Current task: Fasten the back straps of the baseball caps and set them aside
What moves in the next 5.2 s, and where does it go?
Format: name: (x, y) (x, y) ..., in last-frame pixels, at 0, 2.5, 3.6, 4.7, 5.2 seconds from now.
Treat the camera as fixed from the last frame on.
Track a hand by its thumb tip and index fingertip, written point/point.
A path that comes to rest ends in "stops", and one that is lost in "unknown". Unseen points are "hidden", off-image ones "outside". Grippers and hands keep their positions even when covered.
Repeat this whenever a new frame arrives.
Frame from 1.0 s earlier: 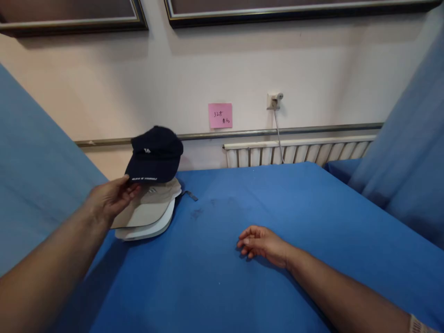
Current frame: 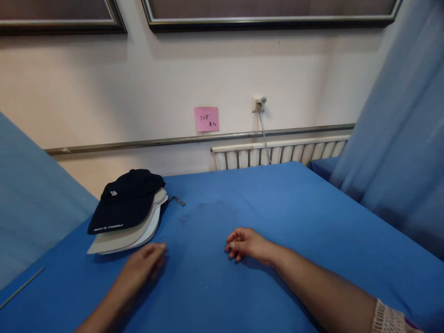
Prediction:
navy baseball cap: (128, 199) (128, 199) (139, 164) (234, 215) (232, 212)
left hand: (169, 246)/(161, 260) (212, 192)/(210, 207) (138, 162)/(138, 152) (201, 219)/(204, 203) (228, 265)/(242, 266)

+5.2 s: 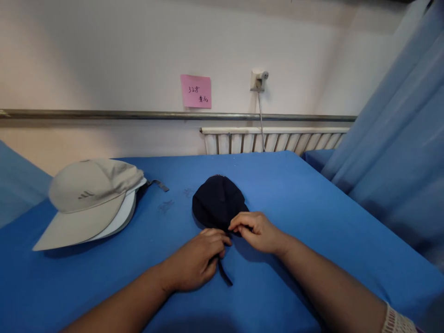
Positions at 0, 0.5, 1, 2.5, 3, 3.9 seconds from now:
navy baseball cap: (219, 203) (223, 208) (223, 208) (221, 209) (221, 209) (215, 186)
left hand: (212, 262)/(228, 263) (208, 250)/(202, 254) (212, 239)/(206, 243) (207, 235)/(206, 237) (209, 237)/(210, 237) (213, 206)/(213, 208)
right hand: (242, 227)/(230, 229) (255, 216)/(245, 216) (255, 231)/(239, 230) (253, 237)/(243, 237) (257, 235)/(245, 236) (235, 210)/(231, 207)

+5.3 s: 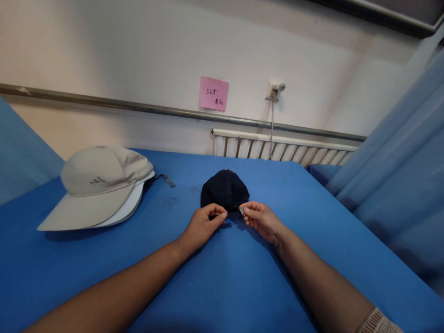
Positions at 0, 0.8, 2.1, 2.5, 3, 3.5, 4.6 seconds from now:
right hand: (243, 210)/(241, 208) (242, 211)/(241, 210) (239, 214)/(239, 212) (237, 215)/(237, 215) (239, 215)/(240, 214) (241, 214)/(241, 213) (231, 222)/(231, 219)

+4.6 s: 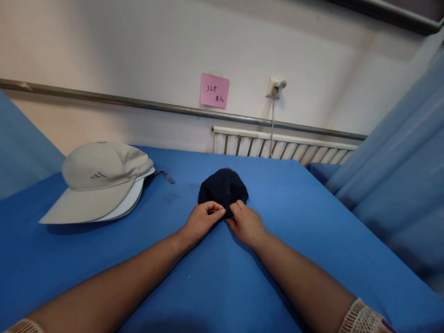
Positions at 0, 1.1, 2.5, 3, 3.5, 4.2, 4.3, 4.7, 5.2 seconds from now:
left hand: (227, 210)/(224, 214) (229, 217)/(226, 220) (229, 219)/(231, 222) stops

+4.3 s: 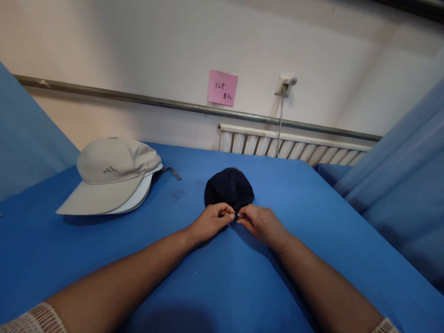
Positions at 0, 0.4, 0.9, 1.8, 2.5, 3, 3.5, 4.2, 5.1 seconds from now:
left hand: (237, 217)/(235, 219) (237, 219)/(233, 222) (237, 219)/(234, 222) (237, 219)/(234, 220) (235, 218)/(233, 222) (237, 220)/(234, 224) (237, 225)/(239, 212) (234, 219)/(232, 215) (232, 213)/(234, 210)
right hand: (240, 220)/(240, 218) (240, 221)/(240, 220) (239, 222)/(240, 220) (242, 221)/(239, 219) (243, 219)/(239, 216) (241, 222)/(238, 221) (239, 216)/(238, 214) (249, 205)/(249, 205) (253, 201)/(255, 203)

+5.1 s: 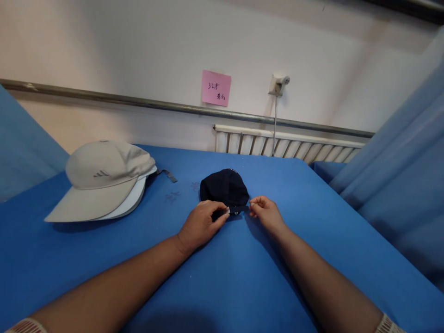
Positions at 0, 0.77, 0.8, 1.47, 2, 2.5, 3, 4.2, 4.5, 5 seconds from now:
left hand: (228, 215)/(229, 211) (228, 215)/(229, 211) (228, 215)/(229, 211) (228, 215)/(227, 212) (227, 211)/(226, 208) (228, 211)/(228, 207) (222, 205)/(220, 207) (234, 209)/(233, 217) (234, 208)/(233, 216) (234, 208)/(229, 217)
right hand: (248, 201)/(251, 203) (244, 206)/(249, 212) (244, 206)/(249, 212) (238, 212)/(239, 205) (240, 207)/(241, 211) (238, 205)/(243, 207) (237, 207)/(243, 206) (235, 207)/(236, 211) (237, 205)/(240, 212) (238, 206)/(240, 212)

